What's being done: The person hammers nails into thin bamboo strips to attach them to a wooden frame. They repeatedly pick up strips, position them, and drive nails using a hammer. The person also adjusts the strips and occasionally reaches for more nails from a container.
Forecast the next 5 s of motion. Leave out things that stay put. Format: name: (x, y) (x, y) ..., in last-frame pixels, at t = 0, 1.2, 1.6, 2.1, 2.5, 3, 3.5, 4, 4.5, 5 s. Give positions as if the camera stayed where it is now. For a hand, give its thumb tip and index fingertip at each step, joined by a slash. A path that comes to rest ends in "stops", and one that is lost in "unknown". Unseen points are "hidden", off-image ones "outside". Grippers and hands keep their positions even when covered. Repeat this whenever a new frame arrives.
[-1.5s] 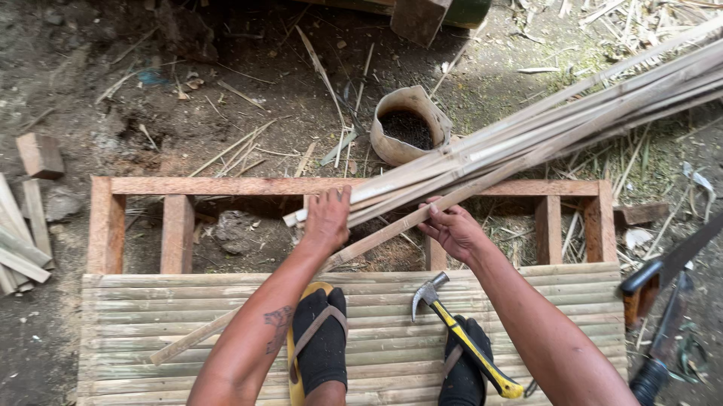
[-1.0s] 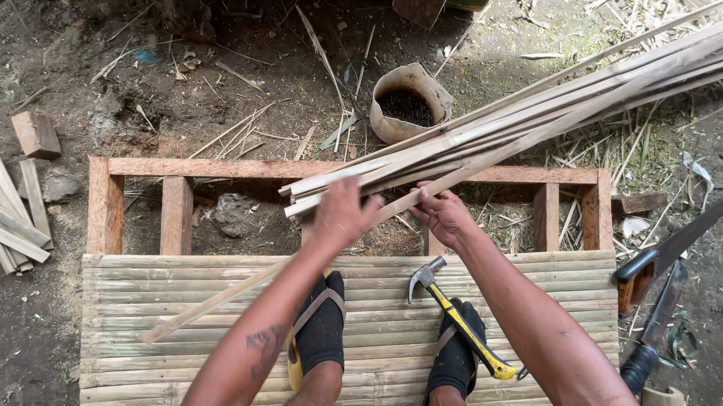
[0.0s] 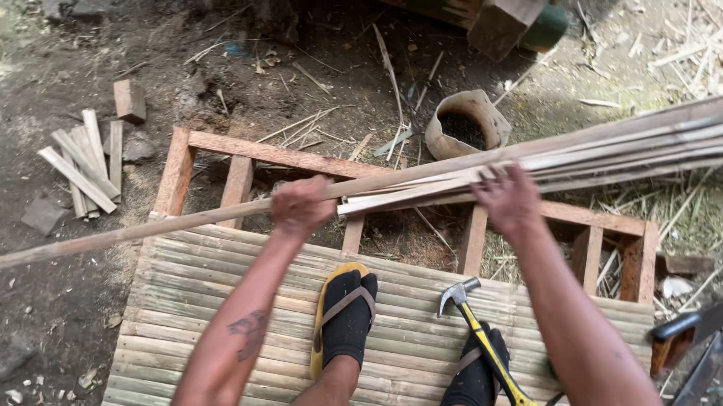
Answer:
long thin bamboo strip: (361, 184) (369, 228) (414, 241) (420, 244) (420, 244) (420, 244) (420, 244) (420, 244) (491, 270) (493, 268)
yellow and black claw hammer: (482, 338) (482, 338) (482, 338) (483, 320) (542, 226) (565, 234) (604, 303) (582, 351) (673, 320) (667, 311)
left hand: (320, 183)/(316, 200) (273, 223)/(260, 207) (403, 242)/(397, 230) (452, 185)/(460, 180) (477, 140)/(469, 139) (492, 121)/(484, 123) (560, 235)/(562, 231) (540, 265)/(535, 261) (569, 266)/(559, 265) (549, 259)/(537, 261)
right hand: (513, 159)/(502, 164) (457, 256)/(462, 237) (461, 245)/(478, 229) (481, 315)/(474, 268) (533, 229)/(529, 231) (554, 239)/(550, 243) (583, 294)/(582, 311) (566, 341)/(561, 335) (656, 313)/(661, 314) (645, 305)/(649, 313)

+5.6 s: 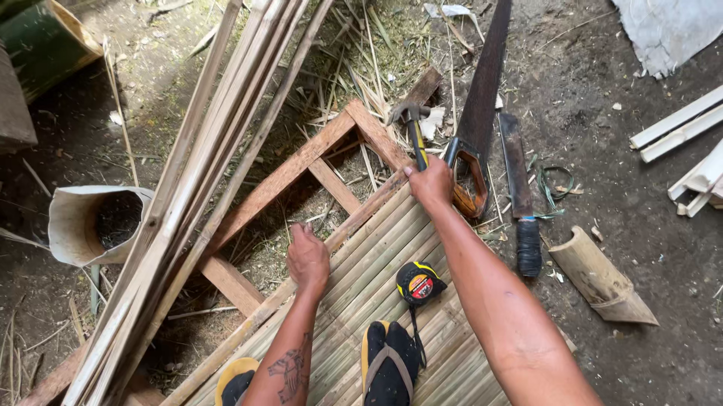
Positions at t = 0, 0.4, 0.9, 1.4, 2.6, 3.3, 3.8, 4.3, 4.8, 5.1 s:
long thin bamboo strip: (278, 298) (295, 283) (293, 275) (288, 275) (289, 288) (268, 327) stops
yellow and black claw hammer: (421, 158) (418, 159) (443, 189) (429, 208) (435, 208) (326, 237) (184, 262) (192, 331) (338, 321) (405, 303)
left hand: (307, 229)/(307, 234) (386, 163)/(384, 163) (396, 176)/(396, 171) (398, 178)/(398, 174) (379, 176)/(377, 168) (214, 224)/(222, 220) (140, 229)/(140, 223) (101, 241)/(102, 248) (267, 265)/(267, 267) (343, 246)/(342, 239)
right hand: (407, 171)/(418, 173) (402, 171)/(419, 173) (435, 216)/(431, 216) (431, 228)/(435, 239) (433, 226)/(438, 229) (338, 254)/(348, 254) (210, 275)/(231, 289) (215, 341)/(225, 358) (342, 331)/(345, 342) (405, 318)/(407, 323)

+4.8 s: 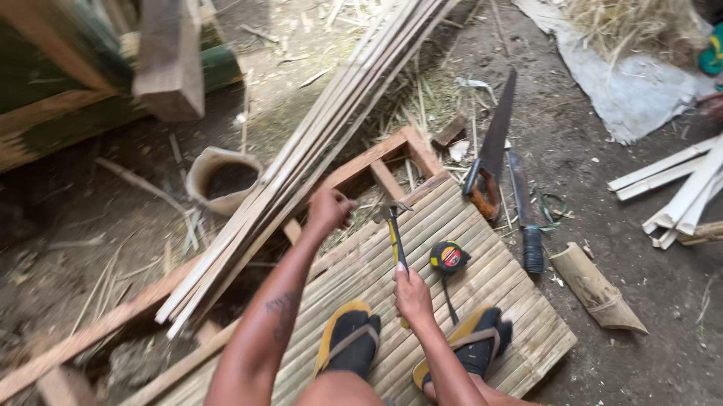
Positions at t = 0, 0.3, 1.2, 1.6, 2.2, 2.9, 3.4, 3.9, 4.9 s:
long thin bamboo strip: (314, 268) (314, 268) (340, 250) (319, 276) (327, 269) (330, 251) (225, 229) (225, 229) (217, 322)
yellow and black claw hammer: (399, 254) (446, 264) (463, 245) (495, 227) (451, 238) (426, 219) (340, 221) (355, 244) (358, 284)
left hand: (351, 202)/(348, 206) (406, 208)/(405, 203) (414, 216)/(406, 214) (411, 228)/(398, 231) (415, 223)/(399, 231) (406, 212)/(395, 214) (256, 155)/(252, 151) (234, 137)/(231, 142) (318, 265)/(319, 258)
right hand: (400, 263)/(396, 278) (446, 274)/(443, 284) (462, 267)/(458, 274) (477, 258)/(463, 264) (448, 244)/(451, 252) (424, 234)/(426, 245) (343, 237)/(348, 256) (362, 263)/(367, 279) (368, 309)/(376, 316)

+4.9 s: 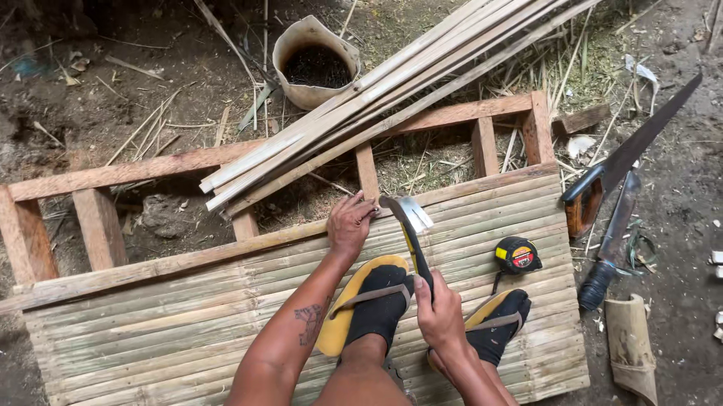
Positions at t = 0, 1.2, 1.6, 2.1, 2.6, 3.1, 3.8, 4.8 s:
long thin bamboo strip: (282, 237) (276, 229) (272, 225) (271, 233) (287, 246) (287, 246) (287, 246) (157, 276)
yellow and black claw hammer: (416, 250) (427, 263) (444, 262) (408, 251) (400, 226) (377, 224) (380, 192) (292, 259)
left hand: (371, 212)/(375, 206) (352, 189)/(344, 215) (349, 186)/(342, 216) (349, 189)/(340, 218) (351, 188)/(339, 202) (326, 169)/(327, 169) (339, 90)/(334, 89) (239, 255)/(241, 248)
right hand: (420, 279)/(421, 287) (427, 290)/(425, 293) (416, 282)/(413, 276) (419, 265)/(419, 265) (405, 247)/(410, 251) (381, 244)/(382, 267) (384, 217)/(380, 239) (299, 279)/(321, 282)

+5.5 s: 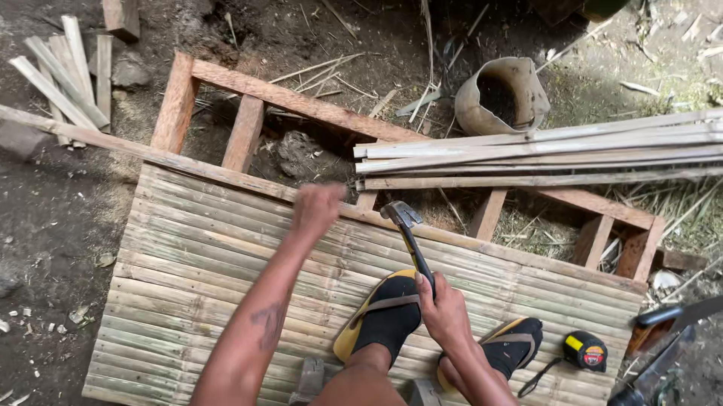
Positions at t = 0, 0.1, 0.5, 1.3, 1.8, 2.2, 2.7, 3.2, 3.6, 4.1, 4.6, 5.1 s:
long thin bamboo strip: (282, 193) (284, 192) (284, 170) (284, 177) (279, 181) (347, 205) (347, 205) (347, 205) (347, 205) (347, 205) (245, 156) (223, 155)
yellow and black claw hammer: (417, 254) (415, 253) (414, 239) (419, 256) (406, 237) (448, 212) (524, 212) (535, 221) (516, 188) (281, 201) (257, 168) (263, 176)
left hand: (343, 188)/(347, 198) (337, 173)/(327, 196) (340, 160)/(330, 180) (336, 161)/(329, 183) (334, 162)/(327, 182) (334, 138)/(333, 151) (534, 107)/(529, 108) (535, 100)/(532, 96) (456, 115)/(446, 119) (211, 152)/(210, 144) (220, 151)/(223, 147) (206, 144)/(206, 151)
right hand: (420, 275)/(428, 286) (417, 276)/(424, 288) (418, 268)/(429, 277) (414, 260)/(419, 258) (413, 255)/(424, 255) (445, 232)/(445, 243) (517, 231)/(496, 245) (527, 238)/(506, 254) (507, 210)/(488, 230) (287, 211)/(304, 218) (252, 191)/(269, 203) (269, 194)/(285, 214)

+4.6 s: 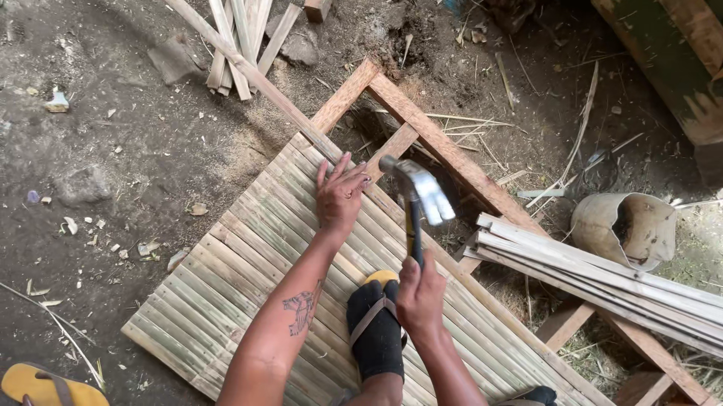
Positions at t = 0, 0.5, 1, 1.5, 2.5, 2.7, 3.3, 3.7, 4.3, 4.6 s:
long thin bamboo strip: (373, 192) (365, 189) (368, 183) (368, 188) outside outside outside outside (319, 180) (307, 169)
yellow and black claw hammer: (413, 231) (406, 234) (401, 206) (427, 231) (626, 365) (659, 383) (677, 366) (623, 317) (357, 187) (346, 174)
left hand: (361, 182)/(365, 179) (348, 167)/(342, 172) (345, 170)/(345, 171) (344, 165)/(344, 167) (574, 277)/(571, 278) (651, 282)/(650, 279) (662, 264)/(657, 257) (499, 200)/(498, 198) (302, 140)/(304, 136) (299, 144)/(303, 135)
right hand: (405, 254)/(404, 267) (408, 258)/(406, 278) (406, 237)/(409, 251) (414, 244)/(409, 248) (630, 397)/outside (649, 405)/outside (674, 388)/(649, 399) (635, 357)/(624, 381) (364, 210)/(366, 227) (349, 206)/(356, 222)

